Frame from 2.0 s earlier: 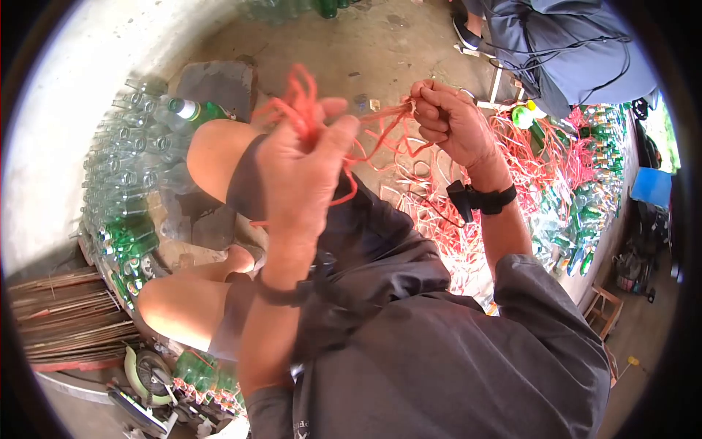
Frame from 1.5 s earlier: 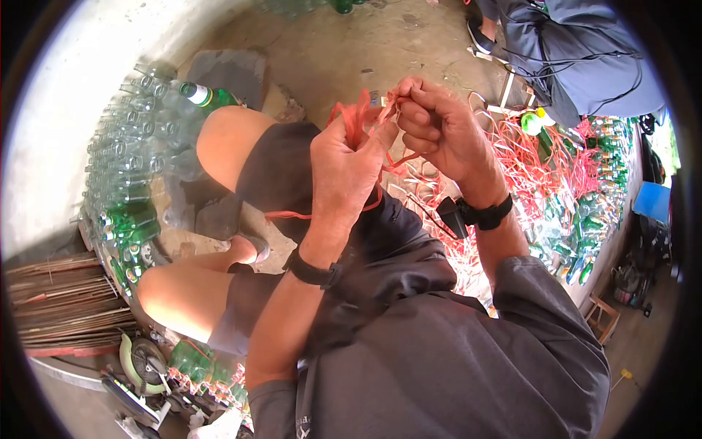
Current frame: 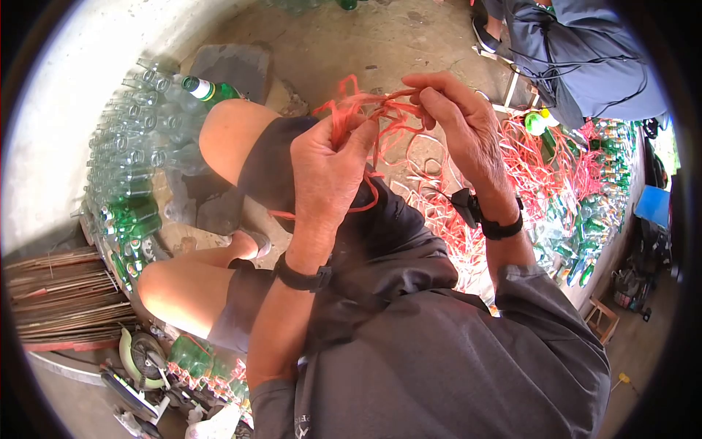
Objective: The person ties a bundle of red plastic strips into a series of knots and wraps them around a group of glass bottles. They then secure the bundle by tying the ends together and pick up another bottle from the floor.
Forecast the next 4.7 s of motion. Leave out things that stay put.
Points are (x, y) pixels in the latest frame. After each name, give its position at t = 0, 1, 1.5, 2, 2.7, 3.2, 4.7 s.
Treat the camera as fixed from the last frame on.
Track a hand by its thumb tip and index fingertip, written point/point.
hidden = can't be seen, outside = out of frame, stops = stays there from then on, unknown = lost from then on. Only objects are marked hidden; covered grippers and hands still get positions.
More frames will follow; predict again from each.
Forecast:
tangled bundle of red plastic strips: (353, 112) (349, 116) (345, 109) (347, 114) (339, 107) (352, 102) (362, 122)
left hand: (376, 123)/(375, 116) (374, 126)/(375, 124) (364, 123)/(356, 115) (320, 106)/(341, 112) (332, 99)/(347, 99) (377, 100)/(381, 91) (371, 126)/(376, 121)
right hand: (420, 101)/(410, 86) (409, 107)/(403, 107) (414, 100)/(410, 96) (456, 78)/(450, 85) (484, 75)/(483, 83) (449, 107)/(440, 108) (401, 127)/(402, 121)

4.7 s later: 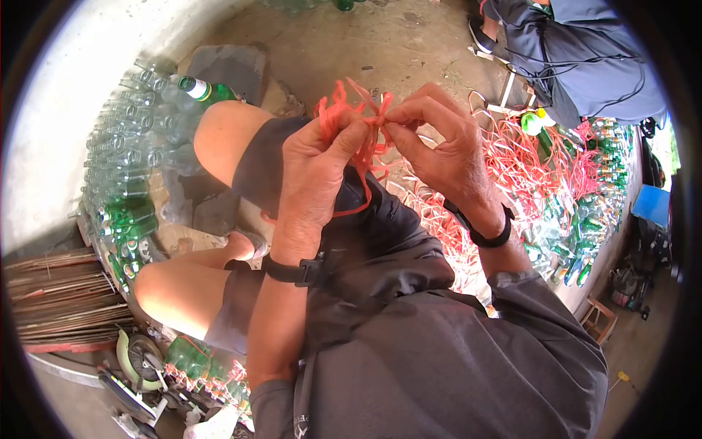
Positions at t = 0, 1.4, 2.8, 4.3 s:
tangled bundle of red plastic strips: (356, 121) (346, 121) (278, 111) (169, 139)
left hand: (365, 125)/(370, 119) (347, 119)/(353, 125) (244, 117)/(246, 109) (58, 177)/(63, 175)
right hand: (395, 126)/(396, 120) (454, 80)/(446, 82) (525, 96)/(521, 92) (531, 173)/(529, 173)

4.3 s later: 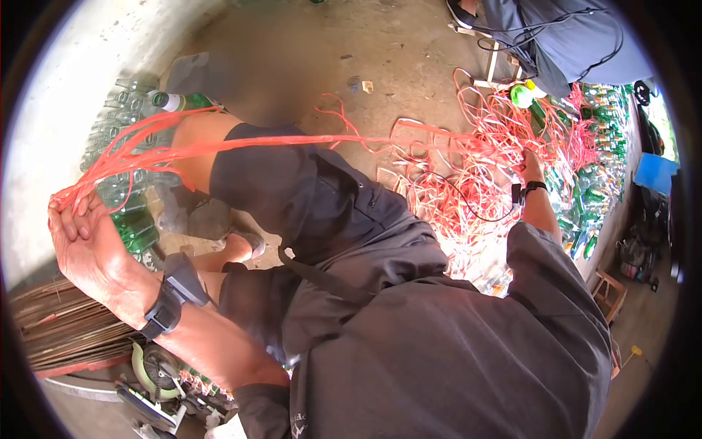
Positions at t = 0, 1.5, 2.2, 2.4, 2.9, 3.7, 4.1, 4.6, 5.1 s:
tangled bundle of red plastic strips: (148, 156) (120, 192) (140, 178) (195, 126) (256, 115) (217, 122) (217, 115) (213, 115) (212, 122)
left hand: (51, 208)/(55, 205) (49, 329)/(49, 319) (78, 234)/(84, 210) (177, 136)/(194, 135) (291, 101)/(302, 101) (156, 138)/(166, 135) (150, 143)/(157, 143) (142, 153)/(150, 153) (132, 168)/(141, 166)
right hand: (525, 147)/(523, 147) (334, 154)/(326, 137) (334, 107)/(338, 107) (328, 87)/(334, 90) (262, 56)/(270, 58) (409, 62)/(401, 60) (436, 54)/(422, 54) (476, 56)/(466, 52) (493, 71)/(487, 66)

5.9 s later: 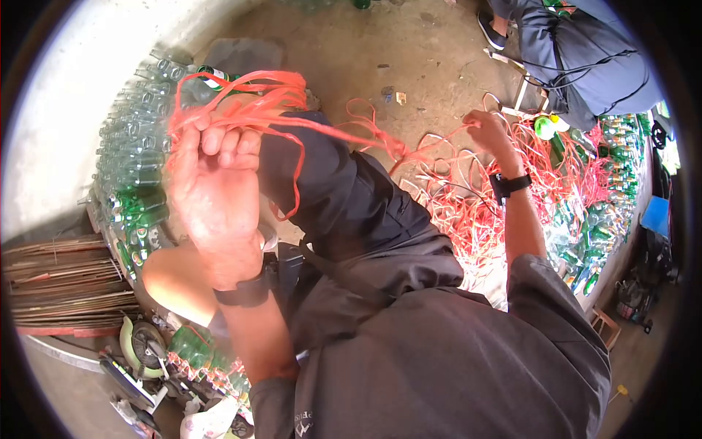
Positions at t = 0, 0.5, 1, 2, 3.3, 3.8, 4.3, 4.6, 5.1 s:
tangled bundle of red plastic strips: (258, 110) (252, 114) (250, 112) (301, 119) (301, 125) (300, 128) (297, 126) (301, 122) (305, 129)
left hand: (186, 128)/(196, 125) (186, 125)/(200, 123) (186, 122)/(197, 121) (327, 113)/(322, 104) (318, 120)/(325, 124) (334, 124)/(339, 124) (287, 119)/(292, 111) (316, 121)/(323, 115) (338, 126)/(347, 121)
right hand: (470, 125)/(464, 118) (368, 150)/(364, 128) (353, 133)/(350, 132) (369, 107)/(368, 112) (366, 102)/(352, 104) (365, 105)/(361, 105) (393, 93)/(383, 100) (393, 89)/(386, 98) (382, 95)/(373, 100)

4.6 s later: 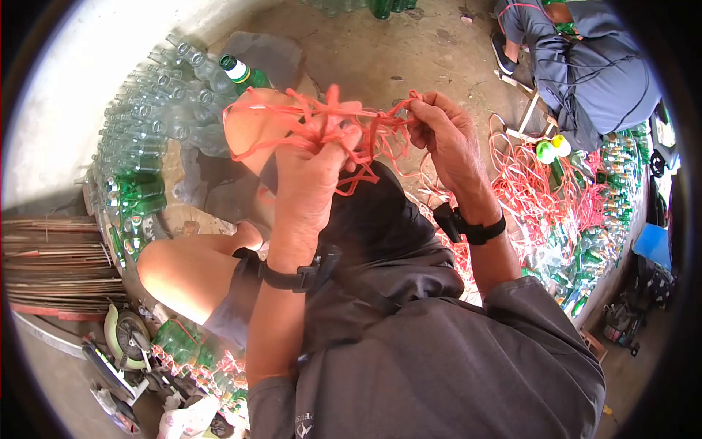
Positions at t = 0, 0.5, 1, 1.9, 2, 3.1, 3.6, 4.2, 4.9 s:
tangled bundle of red plastic strips: (327, 123) (332, 130) (331, 134) (331, 134) (332, 135) (330, 139) (329, 142) stops
left hand: (346, 124)/(351, 119) (366, 132)/(374, 128) (362, 137)/(362, 129) (366, 140)/(369, 129) (365, 138)/(369, 129) (361, 146)/(363, 139) (361, 146)/(360, 141) (363, 150)/(361, 153) (357, 147)/(359, 147)
right hand: (418, 102)/(410, 111) (411, 107)/(401, 111) (398, 123)/(392, 137) (397, 135)/(396, 114) (393, 142)/(391, 128) (398, 131)/(389, 144) (399, 132)/(395, 147) (398, 129)/(393, 142) (389, 142)/(385, 141)

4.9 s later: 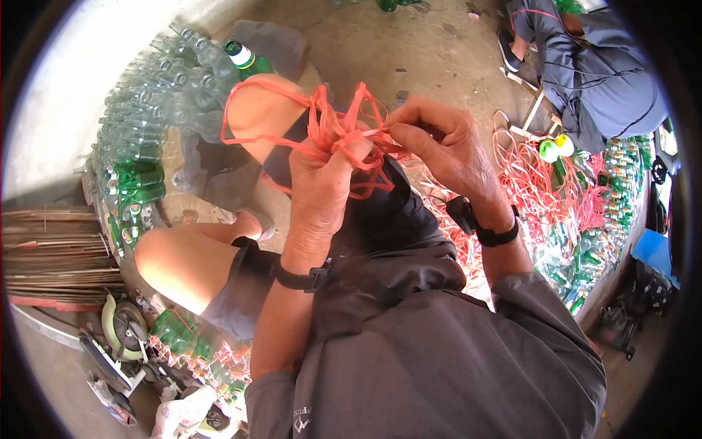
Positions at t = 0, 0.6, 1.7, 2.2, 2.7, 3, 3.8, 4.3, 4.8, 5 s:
tangled bundle of red plastic strips: (338, 134) (339, 138) (339, 141) (340, 143) (340, 137) (331, 134) (313, 131) (319, 127) stops
left hand: (365, 135)/(367, 135) (369, 140)/(374, 138) (386, 160)/(384, 159) (373, 155)/(377, 152) (375, 155)/(373, 153) (356, 146)/(356, 136) (310, 128)/(312, 125) (324, 130)/(321, 123) (333, 131)/(334, 128) (333, 131)/(334, 128)
right hand: (398, 131)/(393, 130) (395, 131)/(390, 129) (400, 150)/(393, 148) (398, 149)/(390, 142) (412, 119)/(400, 132) (459, 91)/(439, 98) (515, 87)/(508, 74) (583, 90)/(576, 64) (640, 113)/(640, 98) (651, 126)/(652, 120)

